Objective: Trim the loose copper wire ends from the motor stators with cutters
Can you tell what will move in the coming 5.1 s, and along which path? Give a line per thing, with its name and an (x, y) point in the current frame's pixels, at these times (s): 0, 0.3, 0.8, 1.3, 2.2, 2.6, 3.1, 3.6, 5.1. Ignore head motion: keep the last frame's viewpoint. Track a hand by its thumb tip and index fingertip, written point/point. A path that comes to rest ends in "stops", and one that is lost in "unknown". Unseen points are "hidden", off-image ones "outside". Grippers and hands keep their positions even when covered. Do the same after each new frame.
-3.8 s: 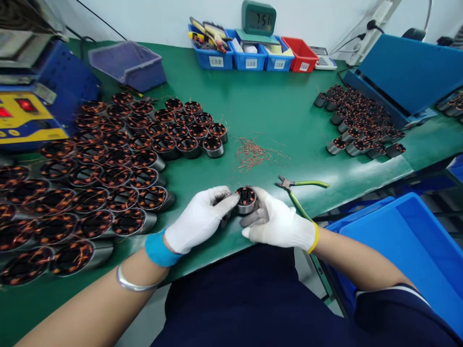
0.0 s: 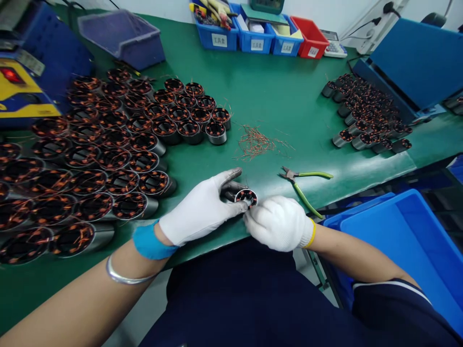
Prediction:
green-handled wire cutters: (300, 182) (300, 182) (301, 188) (298, 192) (267, 176) (267, 175) (259, 168) (257, 168) (304, 177)
left hand: (251, 202)/(241, 169) (249, 195)/(239, 162) (248, 185)/(238, 154) (252, 188)/(227, 153) (249, 181)/(237, 157) (250, 181)/(238, 156) (244, 188)/(228, 158) (244, 188)/(231, 156) (231, 160)/(215, 128)
right hand: (249, 227)/(245, 221) (291, 219)/(293, 175) (320, 205)/(314, 186) (311, 195)/(307, 184) (285, 179)/(269, 157) (283, 179)/(272, 164) (276, 169)/(263, 152) (271, 165)/(269, 155) (339, 113)/(342, 109)

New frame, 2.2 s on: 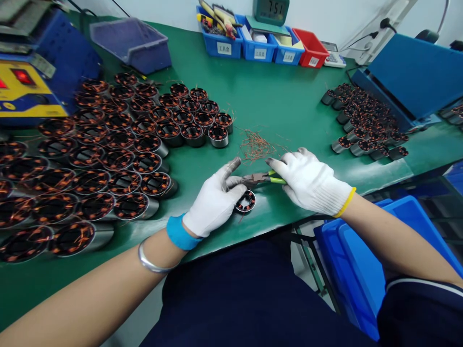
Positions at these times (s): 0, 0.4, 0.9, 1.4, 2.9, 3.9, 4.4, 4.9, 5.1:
green-handled wire cutters: (266, 179) (267, 179) (259, 171) (257, 172) (303, 181) (303, 175) (309, 174) stops
copper-wound motor stator: (218, 136) (218, 136) (218, 136) (218, 136) (218, 136) (224, 132) (239, 178) (237, 198) (236, 198)
copper-wound motor stator: (158, 185) (158, 185) (158, 185) (158, 185) hidden (161, 182) (177, 205) stops
left hand: (249, 184)/(237, 160) (250, 185)/(239, 160) (244, 191)/(228, 161) (244, 191)/(231, 159) (232, 164)/(217, 132) (229, 149)/(225, 135) (247, 182)/(241, 178) (253, 202)/(231, 162) (254, 204)/(224, 158)
right hand: (284, 183)/(269, 161) (282, 183)/(272, 168) (275, 173)/(263, 156) (271, 169)/(269, 159) (337, 120)/(340, 117) (308, 188)/(309, 173) (265, 194)/(266, 179) (267, 181)/(269, 185) (246, 188)/(246, 186)

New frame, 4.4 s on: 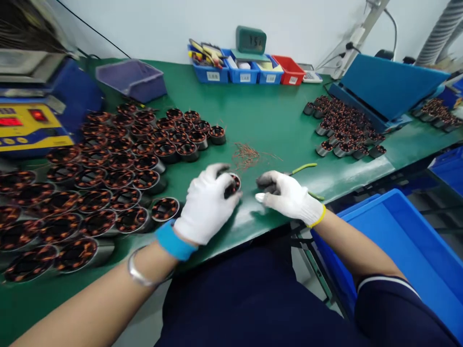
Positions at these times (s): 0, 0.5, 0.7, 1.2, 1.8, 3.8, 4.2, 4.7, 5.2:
copper-wound motor stator: (231, 185) (231, 204) (230, 204) (233, 204) (232, 206) (236, 206) (238, 194) (240, 201) (238, 214)
left hand: (239, 189)/(234, 185) (246, 207)/(224, 172) (247, 208)/(217, 168) (247, 208)/(219, 166) (241, 213)/(226, 170) (235, 210)/(227, 176) (240, 214)/(236, 188) (233, 190)/(244, 208) unknown
right hand: (256, 198)/(258, 184) (258, 186)/(261, 190) (239, 194)/(239, 192) (244, 189)/(247, 195) (241, 213)/(239, 198) (248, 207)/(249, 211) (250, 201)/(251, 203) (251, 201)/(254, 202) (250, 205)/(251, 208)

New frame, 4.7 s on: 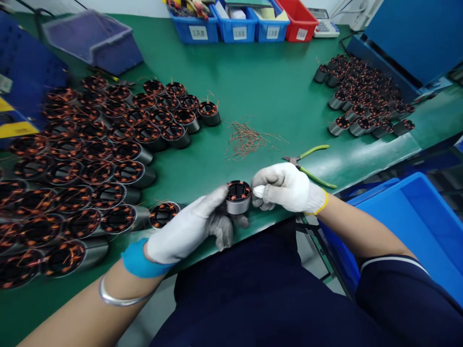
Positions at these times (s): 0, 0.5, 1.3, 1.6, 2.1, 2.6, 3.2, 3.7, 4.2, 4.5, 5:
green-handled wire cutters: (305, 163) (305, 163) (305, 163) (305, 163) (305, 163) (305, 163) (305, 163) (302, 163) (307, 157) (261, 195) (256, 197)
copper-wound motor stator: (238, 197) (235, 213) (236, 197) (229, 195) (223, 196) (228, 199) (220, 191) (217, 186) stops
right hand: (251, 197)/(255, 196) (250, 202)/(252, 203) (255, 194)/(257, 196) (245, 191)/(247, 196) (249, 205)/(237, 185) (251, 202)/(241, 184) (323, 187)/(324, 140) (320, 178)/(315, 153) (301, 169)/(294, 144) (261, 213)/(244, 196) (258, 211)/(250, 203)

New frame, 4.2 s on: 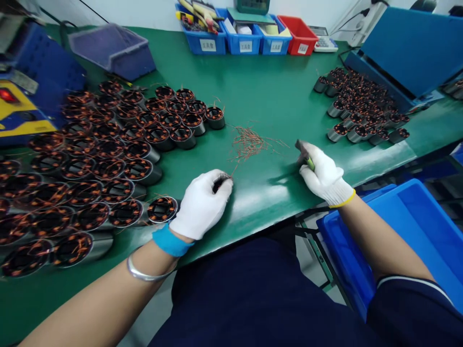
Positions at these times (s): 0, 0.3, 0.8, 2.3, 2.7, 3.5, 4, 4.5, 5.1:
green-handled wire cutters: (307, 158) (263, 191) (259, 193) (296, 171) stops
copper-wound motor stator: (221, 185) (220, 183) (221, 184) (246, 193) (248, 194) (251, 193) (252, 194) (244, 199) (240, 199)
left hand: (231, 181)/(231, 186) (231, 180)/(233, 183) (232, 181)/(233, 182) (241, 200)/(236, 185) (221, 185)/(214, 189) (198, 164)/(202, 181) (193, 157)/(193, 175) (216, 164)/(215, 172) (206, 163)/(203, 164)
right hand: (301, 171)/(295, 147) (262, 211)/(246, 195) (259, 210)/(251, 202) (254, 198)/(241, 179) (254, 201)/(237, 184) (257, 201)/(246, 174) (250, 206)/(249, 178) (237, 212)/(245, 188) (232, 216)/(245, 191)

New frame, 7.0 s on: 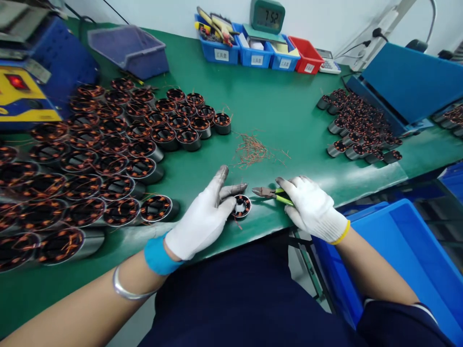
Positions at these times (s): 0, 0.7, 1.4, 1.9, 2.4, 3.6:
green-handled wire cutters: (276, 195) (267, 187) (257, 181) (257, 181) (267, 173) (286, 188)
copper-wound motor stator: (240, 207) (241, 207) (240, 206) (241, 206) (240, 206) (297, 166)
left hand: (241, 195)/(224, 166) (247, 190)/(237, 165) (242, 194)/(233, 164) (239, 190)/(234, 164) (239, 190)/(230, 163) (223, 190)/(201, 159)
right hand: (288, 205)/(278, 181) (282, 198)/(272, 174) (276, 187)/(264, 165) (275, 185)/(262, 166) (275, 185)/(273, 172) (292, 174)/(300, 170)

